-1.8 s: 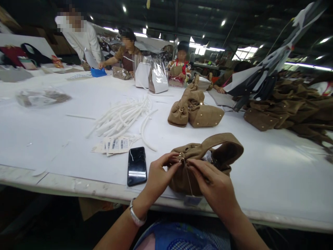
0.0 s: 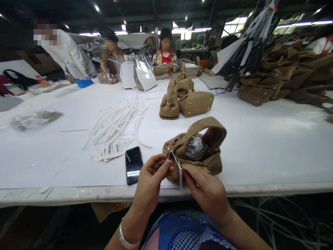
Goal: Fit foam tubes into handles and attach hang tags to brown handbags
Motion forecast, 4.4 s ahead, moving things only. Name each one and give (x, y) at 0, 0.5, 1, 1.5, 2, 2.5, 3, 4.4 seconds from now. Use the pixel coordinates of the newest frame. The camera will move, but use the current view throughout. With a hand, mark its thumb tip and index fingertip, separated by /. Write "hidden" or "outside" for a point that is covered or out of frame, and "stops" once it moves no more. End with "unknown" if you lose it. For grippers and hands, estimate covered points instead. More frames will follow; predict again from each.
white hang tag with string: (180, 175) (167, 164) (167, 168) (166, 172) (163, 166) (168, 165) (171, 161) (191, 157)
left hand: (169, 162)/(165, 157) (167, 161)/(163, 156) (171, 158)/(168, 155) (171, 158)/(168, 154) (170, 165)/(171, 158) (174, 170)/(176, 162) (176, 162)/(171, 151) (195, 166)/(200, 161)
right hand: (188, 174)/(181, 167) (172, 167)/(167, 165) (175, 164)/(173, 161) (174, 166)/(173, 161) (175, 167)/(175, 164) (177, 168)/(180, 165) (178, 169)/(179, 165) (203, 158)/(190, 152)

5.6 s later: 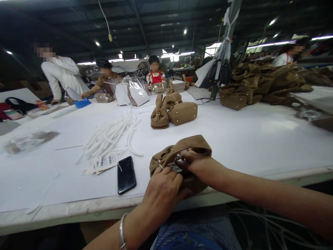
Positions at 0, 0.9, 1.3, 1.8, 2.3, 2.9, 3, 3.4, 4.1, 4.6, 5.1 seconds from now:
brown suede handbag: (181, 165) (179, 167) (179, 168) (180, 164) (180, 163) (179, 167) (180, 166) (178, 168) (178, 176) (177, 182) (179, 183)
left hand: (188, 191)/(180, 186) (172, 189)/(181, 173) (172, 185)/(177, 180) (172, 178)/(174, 171) (174, 170)/(174, 167) (173, 149)/(178, 148) (174, 150)/(179, 150) (177, 155)/(184, 150) (181, 157)/(182, 154) (174, 163)/(177, 163) (174, 167)/(177, 164)
right hand: (186, 167)/(176, 164) (194, 186)/(186, 181) (188, 178)/(181, 173) (187, 169)/(181, 165) (185, 161)/(186, 162) (184, 165)/(185, 164) (184, 165)/(185, 164) (184, 167)/(185, 166) (184, 171)/(182, 167) (182, 172)/(181, 161) (186, 193)/(181, 174)

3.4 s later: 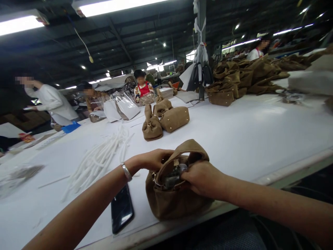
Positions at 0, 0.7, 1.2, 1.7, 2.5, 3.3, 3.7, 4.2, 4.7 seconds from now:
brown suede handbag: (178, 185) (179, 196) (179, 204) (181, 206) (185, 207) (189, 208) (186, 209) stops
left hand: (173, 170)/(181, 161) (178, 171)/(179, 168) (172, 181)/(175, 180) (172, 186)/(175, 180) (180, 190)/(182, 177) (180, 191)/(176, 182) (178, 194)/(177, 184) (177, 202)/(178, 190) (172, 201)/(176, 190)
right hand: (184, 182)/(185, 180) (184, 189)/(182, 182) (183, 190)/(180, 176) (191, 220)/(181, 195) (187, 216)/(183, 193) (196, 206)/(187, 195) (192, 217)/(186, 199) (187, 207)/(184, 194) (186, 204)/(182, 190)

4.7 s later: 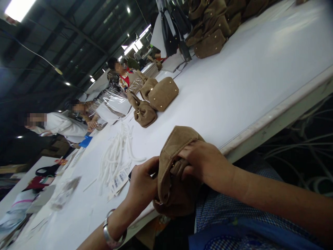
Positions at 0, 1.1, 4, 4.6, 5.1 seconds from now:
brown suede handbag: (178, 174) (169, 171) (172, 149) stops
white foam tube: hidden hidden (117, 158) (103, 133) (205, 50)
left hand: (165, 171)/(168, 161) (158, 165)/(160, 156) (141, 138)/(139, 134) (121, 147)/(113, 141) (131, 120)/(131, 113)
right hand: (180, 169)/(173, 159) (171, 166)/(169, 157) (169, 130)/(172, 115) (173, 128)/(172, 118) (174, 93)/(171, 94)

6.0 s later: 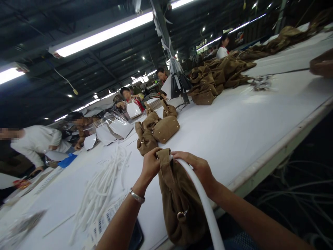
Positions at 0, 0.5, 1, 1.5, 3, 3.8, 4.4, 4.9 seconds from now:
brown suede handbag: (181, 201) (181, 203) (180, 203) (180, 208) (184, 209) (185, 208) (186, 208) (186, 206)
white foam tube: (203, 196) (202, 193) (204, 193) (199, 196) (190, 195) (176, 189) (174, 160) (173, 168)
left hand: (168, 155)/(167, 152) (165, 156)/(164, 157) (165, 157)/(164, 156) (168, 162)/(167, 154) (172, 169)/(167, 150) (167, 166)/(163, 153) (170, 186)/(172, 180) (172, 185)/(170, 173)
right hand: (181, 164)/(173, 157) (181, 169)/(173, 161) (171, 165)/(166, 158) (173, 162)/(166, 156) (179, 167)/(172, 159) (178, 185)/(176, 186) (176, 174)/(173, 170) (183, 191)/(178, 198)

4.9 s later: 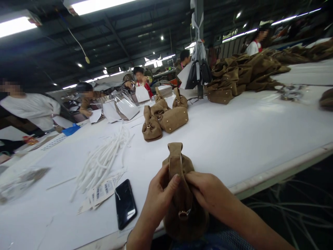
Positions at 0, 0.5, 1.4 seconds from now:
brown suede handbag: (183, 196) (172, 181) (168, 181)
white foam tube: (182, 158) (170, 139) (167, 151)
left hand: (180, 175)/(178, 163) (162, 146)/(163, 151) (152, 152)/(157, 159)
right hand: (188, 183)/(181, 189) (200, 172)/(194, 168) (181, 172)/(176, 163)

